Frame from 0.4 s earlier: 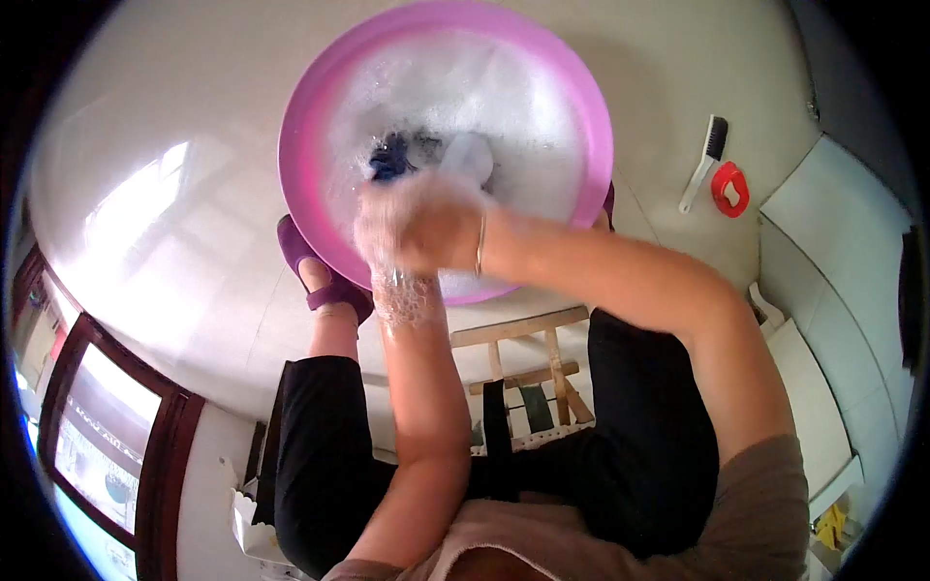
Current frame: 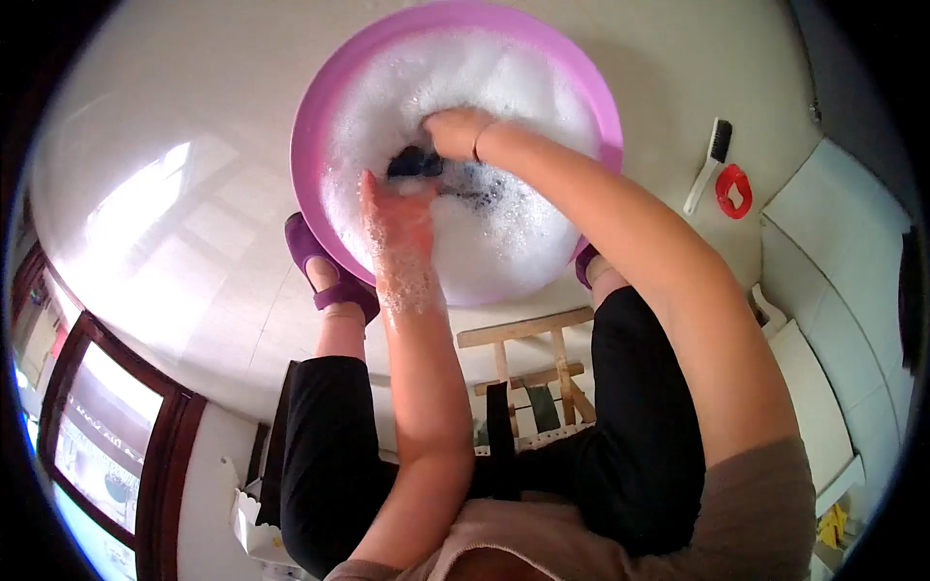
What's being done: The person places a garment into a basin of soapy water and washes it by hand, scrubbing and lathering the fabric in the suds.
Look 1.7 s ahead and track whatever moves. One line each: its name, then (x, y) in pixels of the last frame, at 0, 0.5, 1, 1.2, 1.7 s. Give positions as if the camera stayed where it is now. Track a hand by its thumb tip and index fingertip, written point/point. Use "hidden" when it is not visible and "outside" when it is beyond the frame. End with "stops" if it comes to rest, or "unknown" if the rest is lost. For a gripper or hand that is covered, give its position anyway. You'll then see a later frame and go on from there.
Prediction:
dark blue garment: (416, 160) (438, 175) (433, 217) (400, 143) (422, 202)
left hand: (362, 172)/(381, 152) (383, 182)/(417, 159) (379, 180)/(404, 158) (355, 173)/(378, 154) (359, 177)/(399, 162)
right hand: (435, 135)/(434, 137) (399, 245)/(391, 238) (389, 193)/(399, 188) (419, 104)/(421, 107) (381, 265)/(375, 257)

